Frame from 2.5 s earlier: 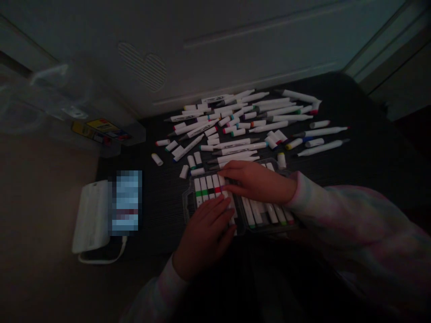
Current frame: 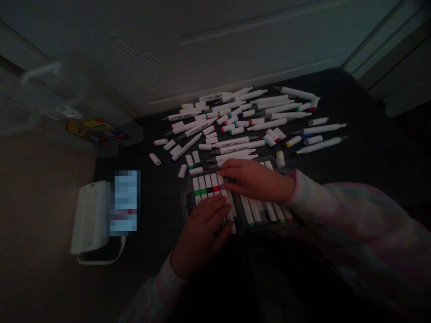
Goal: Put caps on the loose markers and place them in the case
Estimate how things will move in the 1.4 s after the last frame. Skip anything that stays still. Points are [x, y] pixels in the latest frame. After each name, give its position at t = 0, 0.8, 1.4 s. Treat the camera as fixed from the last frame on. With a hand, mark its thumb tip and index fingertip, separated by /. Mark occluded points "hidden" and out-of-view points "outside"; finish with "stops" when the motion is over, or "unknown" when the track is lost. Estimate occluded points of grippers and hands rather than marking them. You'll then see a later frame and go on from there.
left hand: [229, 223]/[233, 208] [228, 221]/[228, 200] [216, 210]/[217, 194]

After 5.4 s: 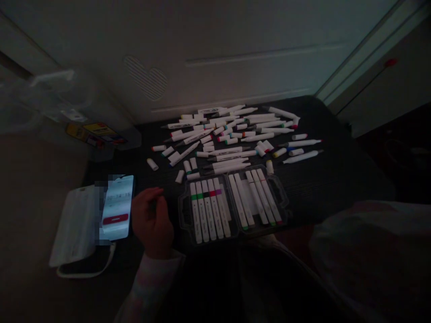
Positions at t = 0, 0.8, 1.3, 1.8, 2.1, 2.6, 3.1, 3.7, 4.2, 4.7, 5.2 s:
white marker with blue band: [185, 153] [185, 153] [185, 153] [185, 153] [185, 153] [185, 153] [185, 153] [183, 152] [172, 148] [174, 126] [233, 131]
white marker with grey tip: [301, 157] [301, 157] [301, 157] [301, 157] [301, 157] [301, 157] [296, 157] [270, 145] [276, 146] [280, 145] hidden
left hand: [160, 198]/[162, 193] [162, 186]/[162, 180] [169, 168]/[168, 164] [171, 168]/[169, 165] [172, 168]/[170, 166] [174, 167]/[170, 167] [174, 167]/[172, 167] [172, 168]/[171, 166] [168, 163]/[168, 160] [168, 154]/[177, 158] [219, 153]/[223, 159]

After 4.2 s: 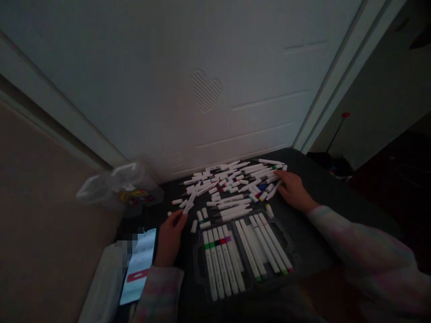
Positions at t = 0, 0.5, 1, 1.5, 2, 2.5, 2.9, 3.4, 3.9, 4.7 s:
white marker with blue band: [190, 202] [194, 190] [233, 187] [257, 191] stops
left hand: [187, 215]/[186, 212] [190, 209]/[196, 211] [225, 205]/[229, 209] [197, 222]/[195, 220] [197, 210]/[194, 196] [193, 217]/[195, 213] [189, 208]/[189, 204] [192, 211]/[190, 207] [194, 207]/[192, 202] [191, 206]/[190, 201]
right hand: [280, 186]/[272, 174] [281, 181]/[274, 174] [248, 178]/[239, 176] [256, 173]/[258, 184] [256, 174]/[257, 184] stops

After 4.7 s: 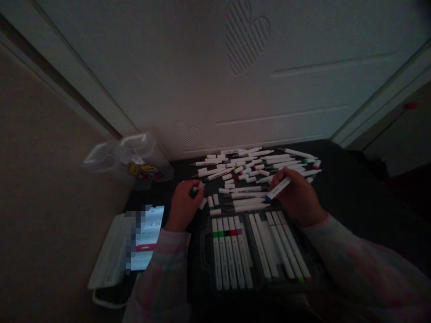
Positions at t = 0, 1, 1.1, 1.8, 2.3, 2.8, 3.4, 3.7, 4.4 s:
left hand: [202, 189]/[201, 183] [195, 192]/[192, 190] [195, 191]/[192, 190] [194, 188]/[192, 183] [194, 190]/[196, 186] stops

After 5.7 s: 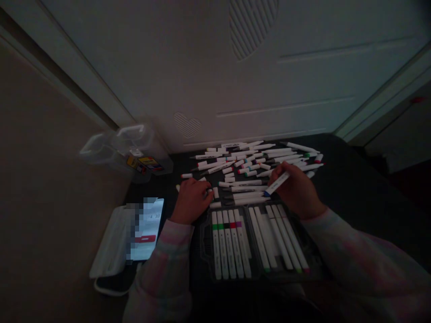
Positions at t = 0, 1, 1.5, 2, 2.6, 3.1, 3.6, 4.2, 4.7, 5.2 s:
white cap with teal end: hidden [210, 193] [206, 185] [203, 185] [207, 187] [208, 189] stops
left hand: [211, 193]/[210, 190] [213, 193]/[212, 182] [204, 182]/[209, 179] [202, 180]/[207, 178] [210, 187]/[209, 184] [211, 190]/[211, 186] [212, 191]/[211, 186] [210, 187]/[208, 183] [187, 180]/[186, 173] [187, 178]/[187, 174]

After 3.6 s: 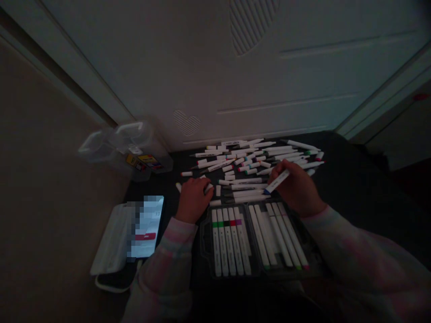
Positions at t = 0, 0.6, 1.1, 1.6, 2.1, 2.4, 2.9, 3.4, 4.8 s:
left hand: [212, 189]/[211, 184] [210, 185]/[208, 181] [187, 178]/[186, 171] [187, 176]/[187, 172] [188, 176]/[189, 172] [190, 176]/[191, 172] [190, 175]/[191, 172] [187, 174]/[185, 169] [184, 184]/[180, 181]

